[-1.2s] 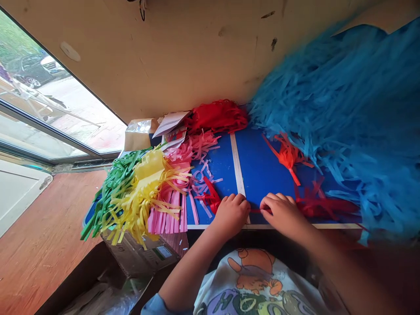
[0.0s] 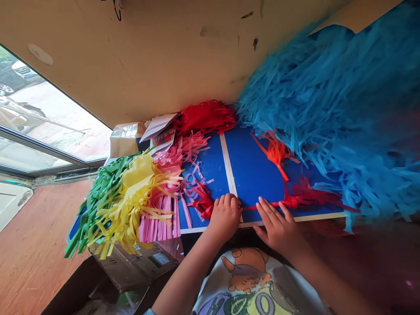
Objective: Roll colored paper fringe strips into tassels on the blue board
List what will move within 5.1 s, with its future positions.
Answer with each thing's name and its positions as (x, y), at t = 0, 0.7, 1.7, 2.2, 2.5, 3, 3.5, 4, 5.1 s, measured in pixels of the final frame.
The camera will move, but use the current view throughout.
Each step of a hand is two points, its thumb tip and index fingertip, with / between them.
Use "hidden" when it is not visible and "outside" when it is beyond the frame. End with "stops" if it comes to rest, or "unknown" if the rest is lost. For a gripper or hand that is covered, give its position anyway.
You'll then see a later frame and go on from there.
red paper fringe tassel: (252, 208) (264, 208) (258, 226) (258, 228) (264, 232) (268, 238) (264, 262) (221, 241) (231, 232)
left hand: (238, 206)/(238, 204) (255, 213)/(255, 210) (254, 224)/(256, 221) (251, 227)/(255, 224) (257, 238)/(263, 233) (261, 241)/(269, 243) (269, 245)/(270, 242) (266, 247)/(264, 247) (231, 195)/(236, 200)
right hand: (254, 221)/(253, 204) (275, 210)/(274, 203) (265, 226)/(259, 224) (269, 229)/(263, 227) (274, 246)/(269, 246) (272, 255)/(267, 250) (265, 245)/(261, 248) (265, 241)/(264, 249) (248, 145)/(250, 140)

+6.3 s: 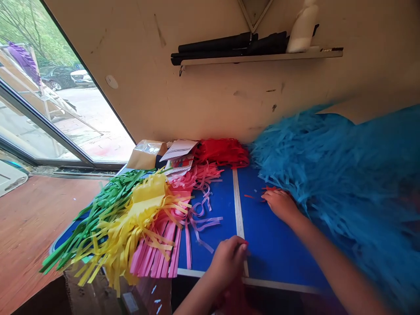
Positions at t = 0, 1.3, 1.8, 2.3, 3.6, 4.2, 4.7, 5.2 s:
red paper fringe tassel: (236, 284) (233, 296) (235, 297) (236, 300) (232, 304) (236, 302) (234, 301) (233, 305)
orange paper tassel: (274, 192) hidden hidden (353, 217) stops

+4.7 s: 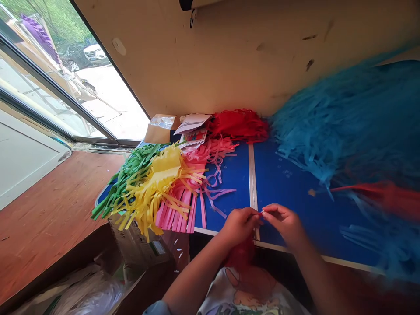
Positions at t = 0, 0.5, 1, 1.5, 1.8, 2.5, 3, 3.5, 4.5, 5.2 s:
red paper fringe tassel: (243, 255) (241, 259) (243, 253) (245, 253) (247, 257) (252, 248) (267, 246) (263, 248) (273, 252) (311, 274)
orange paper tassel: (388, 197) (388, 197) (388, 197) (388, 197) (388, 197) (388, 197) (388, 197) (388, 197) hidden (309, 273)
left hand: (259, 216)/(263, 221) (258, 216)/(262, 221) (258, 215)/(261, 219) (258, 216)/(261, 220) (261, 220)/(262, 219) (262, 225)/(261, 232) (277, 226)/(271, 235) (278, 223)/(274, 234) (287, 213)/(286, 212) (313, 238)/(317, 244)
right hand: (262, 212)/(262, 212) (261, 215)/(259, 214) (263, 210)/(264, 211) (262, 214)/(262, 214) (265, 212)/(262, 218) (281, 204)/(278, 208) (288, 211)/(284, 219) (288, 208)/(284, 215) unknown

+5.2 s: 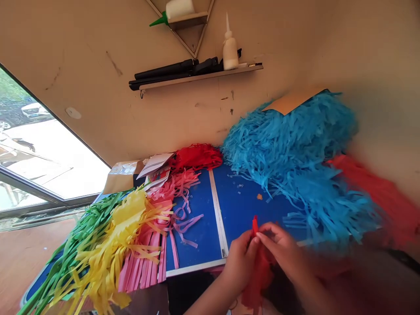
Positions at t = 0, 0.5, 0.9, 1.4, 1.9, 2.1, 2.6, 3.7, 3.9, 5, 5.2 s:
red paper fringe tassel: (257, 267) (258, 282) (259, 211) (259, 171) (254, 172) (254, 172) hidden hidden hidden hidden hidden
orange paper tassel: (264, 270) (262, 284) (261, 215) (261, 175) (255, 175) hidden hidden hidden hidden hidden hidden
left hand: (257, 236)/(264, 241) (271, 246)/(274, 253) (249, 226)/(238, 208) (245, 210)/(240, 196) (200, 213)/(202, 206) (180, 231)/(179, 220) (159, 256)/(163, 253) (160, 249)/(161, 243) (156, 251)/(159, 247) (166, 225)/(166, 214) (170, 224)/(168, 219)
right hand: (256, 232)/(257, 235) (267, 240)/(262, 236) unknown

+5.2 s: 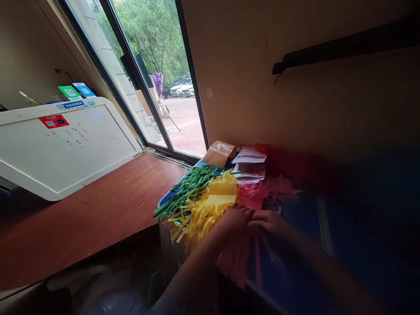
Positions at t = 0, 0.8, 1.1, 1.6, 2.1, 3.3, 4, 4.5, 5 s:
pink fringed paper sheet: hidden hidden hidden (248, 200) (245, 195) hidden hidden (392, 291) (375, 302)
left hand: (260, 222)/(255, 214) (251, 251)/(249, 226) (250, 249)/(249, 226) (269, 244)/(268, 233) (264, 218)/(252, 203) (289, 243)/(290, 231) (226, 185)/(232, 184) outside/(391, 293) (344, 284)/(334, 281)
right hand: (256, 217)/(251, 222) (246, 211)/(242, 210) (248, 204)/(246, 204) (252, 195)/(249, 197) (253, 203)/(256, 208) unknown

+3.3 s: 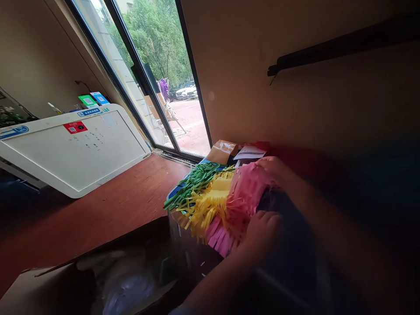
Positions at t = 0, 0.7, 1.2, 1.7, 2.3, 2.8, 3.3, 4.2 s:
pink fringed paper sheet: hidden hidden (363, 262) (351, 273) (353, 268) (363, 273) (359, 268) (325, 247)
left hand: (280, 227)/(281, 217) (225, 179)/(231, 178) (353, 276)/(361, 262) (324, 258)/(317, 257) (254, 214)/(248, 214) (350, 289)/(353, 263) (341, 302)/(338, 265) (314, 262)/(307, 249)

